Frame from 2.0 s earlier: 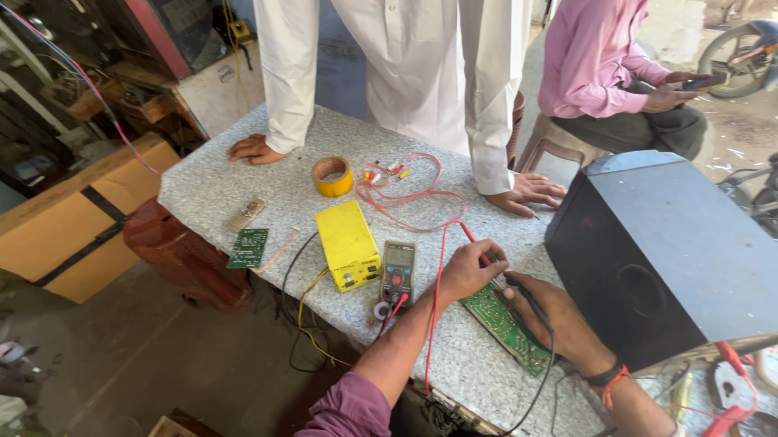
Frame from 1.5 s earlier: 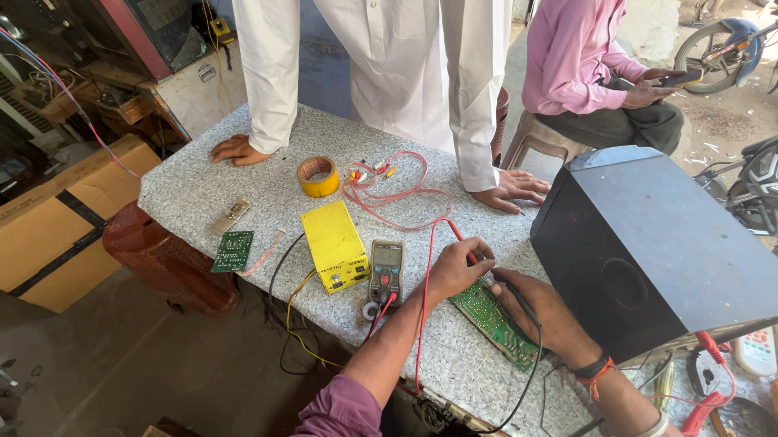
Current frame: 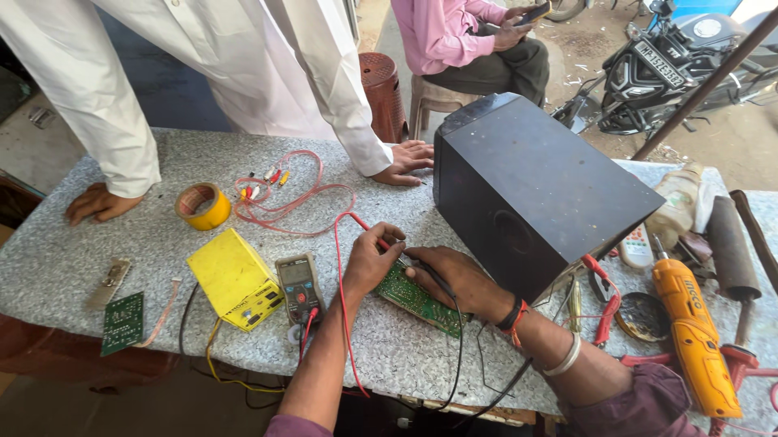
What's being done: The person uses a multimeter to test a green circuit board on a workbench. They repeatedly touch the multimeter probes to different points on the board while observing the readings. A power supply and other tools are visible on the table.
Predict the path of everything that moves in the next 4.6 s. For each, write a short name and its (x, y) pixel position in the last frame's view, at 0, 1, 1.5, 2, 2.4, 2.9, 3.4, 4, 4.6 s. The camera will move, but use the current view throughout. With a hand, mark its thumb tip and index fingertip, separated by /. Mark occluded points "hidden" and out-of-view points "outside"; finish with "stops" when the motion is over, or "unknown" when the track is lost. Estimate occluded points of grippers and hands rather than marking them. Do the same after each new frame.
long green circuit board: (417, 299) (417, 299) (417, 299) (417, 299) (417, 299) (414, 298) (411, 273) stops
left hand: (403, 246)/(401, 239) (408, 239)/(405, 231) (409, 238)/(406, 226) (403, 229)/(405, 224) (403, 229)/(402, 226) (403, 231)/(403, 226) (396, 231)/(393, 220) (399, 233)/(397, 224) (393, 235)/(392, 228)
right hand: (409, 274)/(407, 253) (413, 267)/(407, 245) (411, 268)/(407, 246) (413, 275)/(411, 249) (412, 285)/(410, 252) (411, 320)/(409, 260) (422, 297)/(418, 246) stops

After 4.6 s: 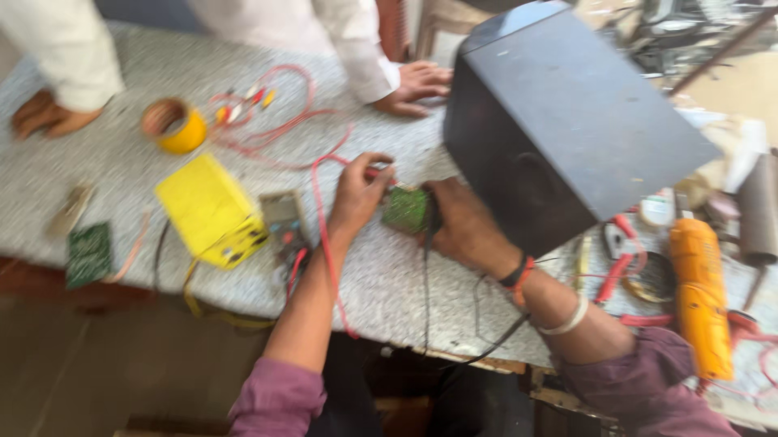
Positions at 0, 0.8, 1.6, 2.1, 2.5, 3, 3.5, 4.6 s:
red multimeter probe: (365, 170) (355, 168) (358, 171) (363, 169) (370, 162) (369, 159) (363, 162) (388, 167)
black multimeter probe: (430, 217) (425, 223) (423, 225) (426, 218) (428, 206) (426, 204) (419, 201) (440, 212)
left hand: (392, 170)/(391, 162) (392, 174)/(390, 164) (398, 183)/(390, 168) (403, 182)/(392, 165) (408, 176)/(396, 158) (406, 174)/(396, 157) (397, 179)/(390, 160) (426, 178)/(422, 171)
right hand: (418, 238)/(424, 186) (415, 236)/(420, 187) (414, 241)/(419, 188) (419, 238)/(421, 186) (417, 228)/(423, 176) (410, 225)/(418, 175) (395, 224)/(412, 175) (414, 229)/(430, 178)

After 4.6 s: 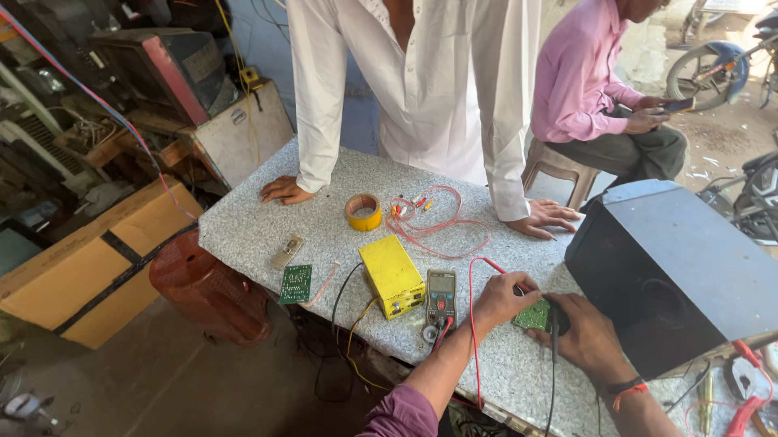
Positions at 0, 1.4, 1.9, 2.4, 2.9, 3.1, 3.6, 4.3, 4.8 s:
black multimeter probe: (554, 325) (603, 343) (573, 376) (583, 368) (579, 363) (576, 354) (571, 349) stops
long green circuit board: (536, 316) (549, 328) (534, 343) (536, 346) (534, 344) (532, 340) stops
left hand: (542, 294)/(537, 287) (537, 303)/(532, 296) (536, 313)/(532, 304) (532, 316)/(527, 307) (533, 314)/(529, 305) (535, 310)/(531, 301) stops
right hand: (529, 335)/(547, 294) (580, 321)/(583, 315) (547, 358)/(555, 353) (551, 346)/(548, 340) (550, 346)/(548, 343) (543, 345)/(544, 343) (551, 332)/(546, 334) (548, 330)/(538, 327) (546, 339)/(542, 335)

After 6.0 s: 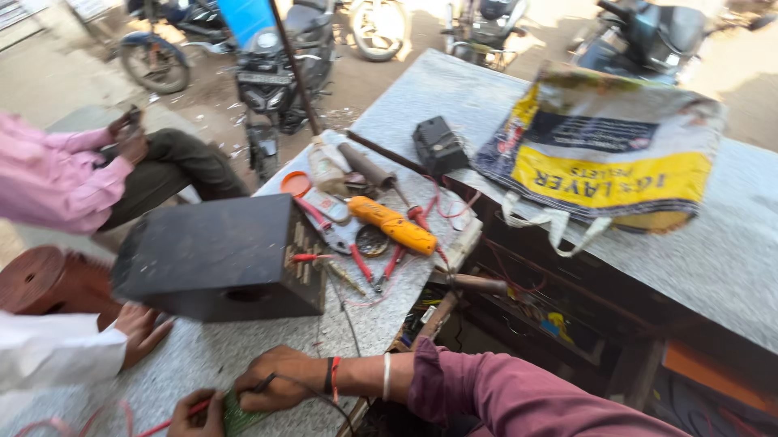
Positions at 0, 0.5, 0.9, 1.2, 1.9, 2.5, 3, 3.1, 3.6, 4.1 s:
red multimeter probe: (180, 418) (173, 423) (180, 414) (185, 408) (191, 414) (190, 414) (191, 409) (194, 404) (187, 394) (188, 391)
black multimeter probe: (258, 385) (254, 390) (265, 380) (281, 352) (314, 317) (311, 323) (284, 347) (285, 352) (287, 347) (290, 346)
long green circuit board: (239, 413) (238, 419) (237, 407) (257, 395) (274, 391) (272, 392) (265, 395) (266, 395) (265, 385) (266, 384)
left hand: (221, 379)/(212, 380) (218, 389)/(208, 388) (224, 385)/(217, 385) (226, 382)/(218, 380) (232, 388)/(225, 388) (232, 387)/(225, 388) (235, 383)/(225, 383) (235, 380)/(227, 379) (228, 371)/(219, 368) (231, 372)/(221, 369)
right hand: (246, 405)/(249, 399) (244, 407)/(250, 403) (247, 403)/(249, 397) (251, 375)/(246, 381) (297, 335)/(291, 348) (289, 340)/(285, 353) (261, 363)/(254, 352) (260, 372)/(255, 363) (263, 362)/(254, 354) (271, 364)/(262, 356)

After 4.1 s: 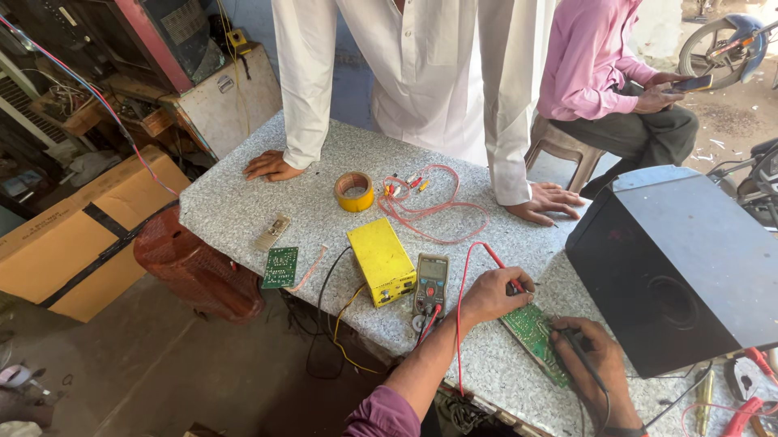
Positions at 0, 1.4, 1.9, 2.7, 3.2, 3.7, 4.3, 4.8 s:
right hand: (555, 338)/(556, 325) (555, 342)/(555, 330) (556, 344)/(554, 328) (568, 322)/(571, 317) (556, 334)/(561, 323) (557, 341)/(562, 325) (565, 343)/(566, 339) (567, 338)/(560, 336)

